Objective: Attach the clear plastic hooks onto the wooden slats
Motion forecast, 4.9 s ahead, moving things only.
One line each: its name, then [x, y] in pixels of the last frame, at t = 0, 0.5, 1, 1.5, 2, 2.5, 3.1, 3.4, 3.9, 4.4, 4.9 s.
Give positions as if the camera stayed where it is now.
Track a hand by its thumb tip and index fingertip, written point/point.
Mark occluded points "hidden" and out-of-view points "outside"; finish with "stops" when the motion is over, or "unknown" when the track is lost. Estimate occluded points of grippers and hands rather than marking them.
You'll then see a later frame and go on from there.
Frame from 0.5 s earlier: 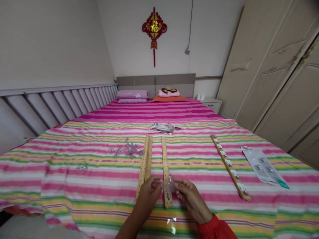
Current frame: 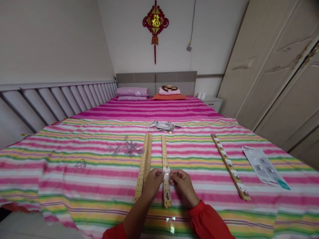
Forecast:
left hand: [165, 173]/[164, 173] [163, 174]/[164, 175] [166, 172]/[166, 168] [167, 178]/[170, 164] [165, 170]/[164, 169] [164, 172]/[164, 172] [163, 173]/[164, 172] [162, 173]/[164, 173] [161, 174]/[164, 170] [151, 162]/[153, 160] [139, 149]/[140, 150]

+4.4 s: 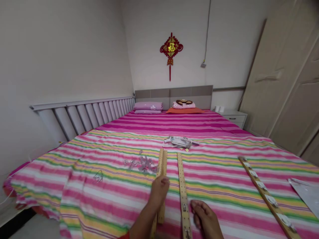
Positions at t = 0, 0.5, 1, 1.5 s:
left hand: [167, 183]/[170, 182] [155, 166]/[156, 167] [144, 163]/[143, 164] [143, 168]/[140, 167]

